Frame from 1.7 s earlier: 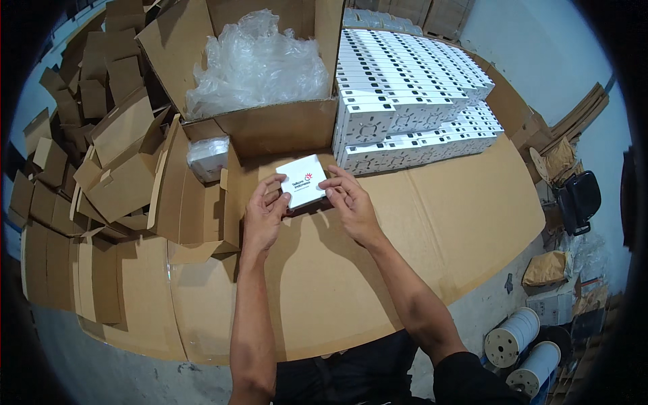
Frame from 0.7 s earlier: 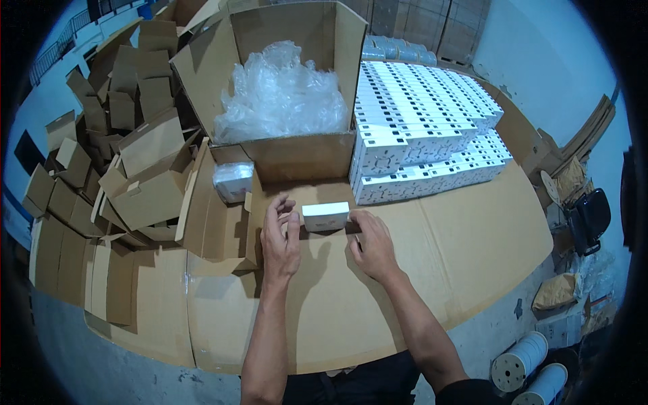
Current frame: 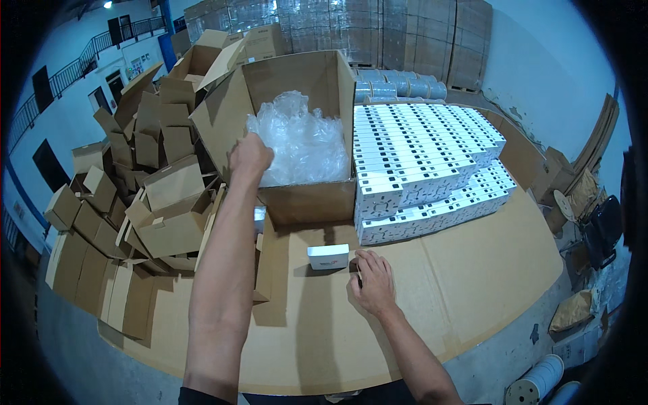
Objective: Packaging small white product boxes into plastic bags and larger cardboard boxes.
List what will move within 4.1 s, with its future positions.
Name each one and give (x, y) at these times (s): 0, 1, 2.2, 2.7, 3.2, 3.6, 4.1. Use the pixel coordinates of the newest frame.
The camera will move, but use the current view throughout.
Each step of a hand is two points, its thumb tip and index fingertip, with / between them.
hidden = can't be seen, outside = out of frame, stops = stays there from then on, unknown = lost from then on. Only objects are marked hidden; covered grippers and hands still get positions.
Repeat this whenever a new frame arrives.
clear plastic bag: (259, 137) (333, 294) (324, 303) (336, 299) (341, 303) (339, 305) (335, 300)
left hand: (269, 147)/(254, 145) (324, 283)/(319, 270) (304, 277)/(312, 283) (316, 279)/(322, 281) (320, 284)/(323, 289) (320, 285)/(324, 292) (309, 278)/(319, 287)
right hand: (356, 278)/(359, 259) (341, 291)/(344, 281) (355, 298)/(355, 294) (342, 295)/(348, 286) (375, 277)/(369, 283) (370, 279)/(365, 285) (357, 284)/(357, 296)

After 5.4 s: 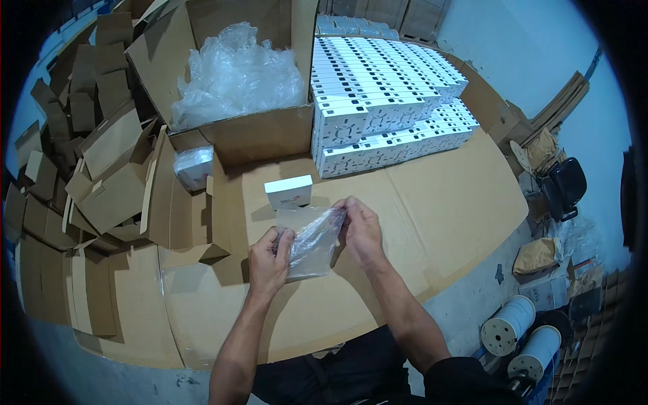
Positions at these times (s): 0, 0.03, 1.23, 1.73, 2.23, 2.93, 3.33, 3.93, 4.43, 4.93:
small white product box: (289, 192) (289, 192) (289, 192) (289, 192) (289, 192) (289, 192) (289, 192) (316, 170) (317, 175) (310, 199)
clear plastic bag: (308, 241) (308, 241) (304, 235) (302, 233) (307, 235) (308, 244) (302, 230) stops
left hand: (291, 230)/(292, 236) (288, 230)/(291, 236) (305, 241)/(298, 231) (303, 239)/(292, 230) (313, 247)/(299, 226) (315, 258)/(302, 246) (309, 252)/(297, 238) (305, 253)/(294, 239) stops
right hand: (338, 208)/(330, 211) (343, 203)/(334, 206) (312, 209)/(310, 198) (309, 215)/(308, 203) (305, 215)/(307, 214) (301, 232)/(293, 220) (329, 189)/(321, 168) (336, 185)/(344, 170) (344, 185)/(352, 175) (334, 194)/(339, 185)

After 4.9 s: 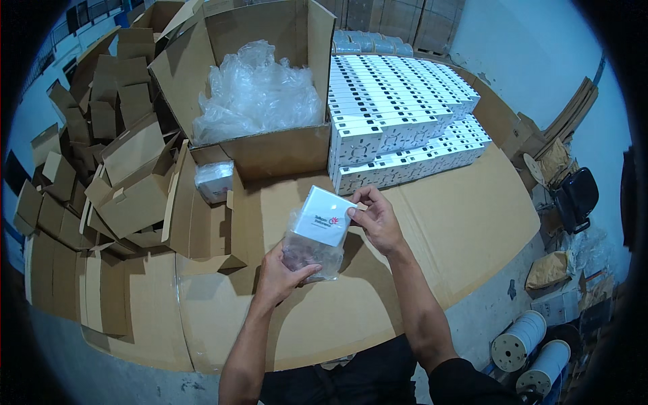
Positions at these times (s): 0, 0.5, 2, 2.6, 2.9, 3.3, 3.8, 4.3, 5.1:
small white product box: (325, 216) (315, 241) (308, 233) (312, 238) (313, 237) (312, 239) (318, 236) (312, 237) (289, 175)
clear plastic bag: (315, 249) (314, 254) (306, 230) (309, 236) (311, 234) (309, 236) (316, 236) (310, 237) (285, 177)
left hand: (319, 267)/(307, 250) (308, 246)/(305, 239) (272, 224)/(281, 209) (297, 232)/(295, 231) (294, 226)/(285, 233) (292, 225)/(284, 234) (305, 240)/(299, 231) (308, 242)/(300, 223) (319, 285)/(301, 259)
right hand: (348, 211)/(353, 202) (335, 221)/(338, 218) (313, 238)/(310, 211) (327, 229)/(329, 231) (325, 224)/(333, 225) (330, 242)/(321, 230) (328, 238)/(322, 222) (329, 238)/(322, 223) (319, 180)/(316, 169)

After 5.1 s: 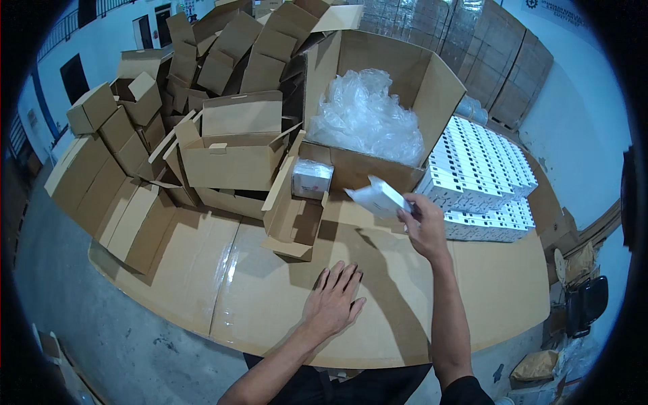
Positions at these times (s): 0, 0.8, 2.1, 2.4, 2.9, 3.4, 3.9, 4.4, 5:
small white product box: (383, 198) (315, 175) (311, 181) stops
clear plastic bag: (378, 198) (313, 177) stops
small white product box: hidden hidden hidden (502, 199) (495, 205) (500, 231) (392, 247) (379, 232) (376, 238)
left hand: (363, 300)/(357, 272) (363, 295)/(360, 271) (348, 290)/(353, 268) (347, 280)/(352, 260) (357, 279)/(356, 261) (365, 265)/(368, 249) (356, 235)/(366, 234) (357, 243)/(354, 228) (357, 248)/(354, 226)
right hand: (401, 212)/(401, 202) (333, 175)/(332, 166) (475, 200)/(477, 188) (506, 202)/(508, 185) (502, 208)/(505, 195) (502, 243)/(506, 231) (404, 255)/(409, 242) (386, 248)/(393, 239) (383, 253)/(394, 234)

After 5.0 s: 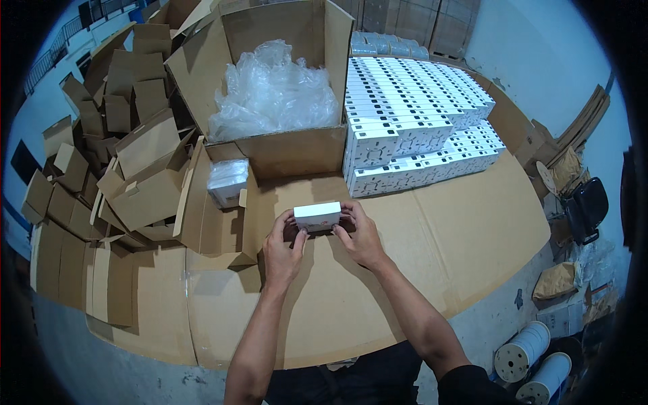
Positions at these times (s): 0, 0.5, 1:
left hand: (304, 233)/(293, 211) (276, 150)/(275, 127) (230, 67)/(227, 66)
right hand: (336, 228)/(340, 205) (357, 239)/(358, 218) (350, 240)/(353, 222)

